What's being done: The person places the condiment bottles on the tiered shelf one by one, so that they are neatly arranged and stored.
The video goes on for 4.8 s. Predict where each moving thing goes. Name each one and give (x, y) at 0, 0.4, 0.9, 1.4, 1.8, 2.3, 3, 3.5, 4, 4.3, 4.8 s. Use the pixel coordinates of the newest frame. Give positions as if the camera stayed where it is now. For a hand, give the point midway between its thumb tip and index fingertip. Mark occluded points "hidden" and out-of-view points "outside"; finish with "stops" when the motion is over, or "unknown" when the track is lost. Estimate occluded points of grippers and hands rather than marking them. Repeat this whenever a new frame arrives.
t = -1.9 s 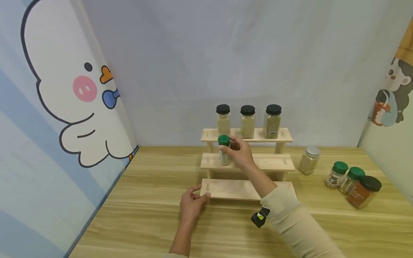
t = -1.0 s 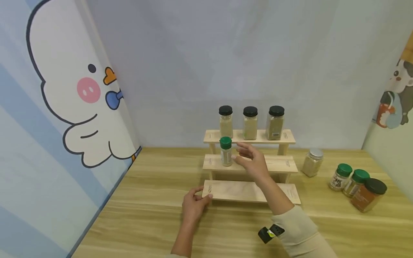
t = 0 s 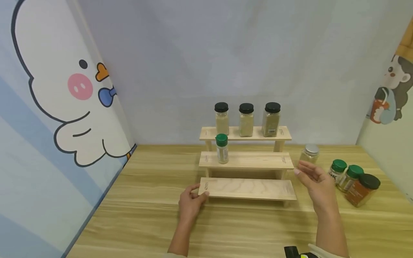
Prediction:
black-capped jar of red spice: (362, 190) (362, 190) (362, 190) (362, 189) (362, 190) (356, 191) (307, 174) (273, 167) (257, 153) (252, 149) (250, 147)
right hand: (288, 163) (324, 166) (366, 176) (360, 176) (356, 179) (353, 180) (302, 164) (272, 155) (255, 141) (248, 137) (245, 136)

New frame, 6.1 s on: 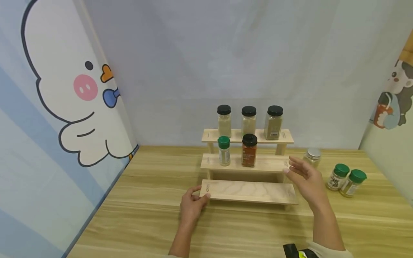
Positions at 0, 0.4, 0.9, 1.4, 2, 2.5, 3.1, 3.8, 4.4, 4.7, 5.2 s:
green-capped bottle of yellowish seasoning: (353, 183) (353, 183) (353, 183) (353, 183) (353, 183) (354, 182) (353, 187) (323, 176) (297, 162) (285, 157) (275, 152)
right hand: (280, 160) (296, 171) (320, 176) (346, 174) (351, 169) (343, 171) (340, 175) (313, 164) (289, 152) (278, 147) (268, 140)

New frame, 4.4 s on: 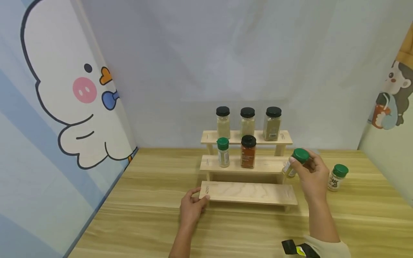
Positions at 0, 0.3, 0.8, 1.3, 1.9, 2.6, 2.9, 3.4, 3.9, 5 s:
green-capped bottle of yellowish seasoning: (296, 163) (284, 158) (274, 153) stops
short green-capped bottle with black-and-white label: (337, 178) (337, 178) (337, 178) (337, 178) (337, 178) (337, 178) (337, 178) (337, 178) (335, 175) (312, 182)
right hand: (288, 153) (277, 148) (267, 141) (265, 141) (281, 153) (315, 167) (324, 170) (332, 167) (329, 167) (308, 174)

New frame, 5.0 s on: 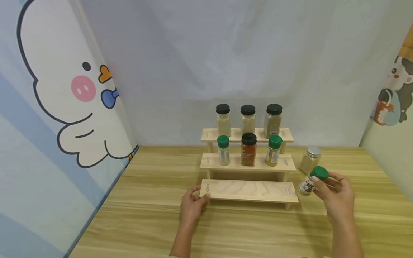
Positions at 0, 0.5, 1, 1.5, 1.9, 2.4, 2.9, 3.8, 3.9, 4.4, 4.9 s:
short green-capped bottle with black-and-white label: (313, 181) (286, 179) (258, 180) (239, 182) stops
right hand: (309, 172) (281, 172) (254, 172) (235, 172) (233, 170) (249, 172) (275, 168) (306, 157) (307, 157) (308, 153) (305, 153)

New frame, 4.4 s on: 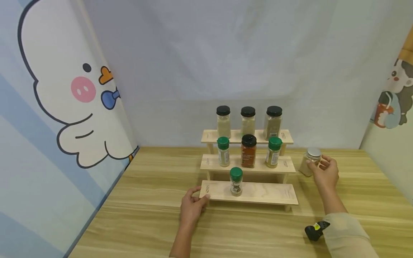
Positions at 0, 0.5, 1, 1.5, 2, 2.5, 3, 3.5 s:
silver-lidded glass jar: (310, 162) (310, 162) (311, 164) (313, 172) (310, 184) (292, 188) (272, 184) hidden
right hand: (308, 155) (305, 155) (307, 157) (308, 165) (304, 175) (288, 179) (269, 176) unknown

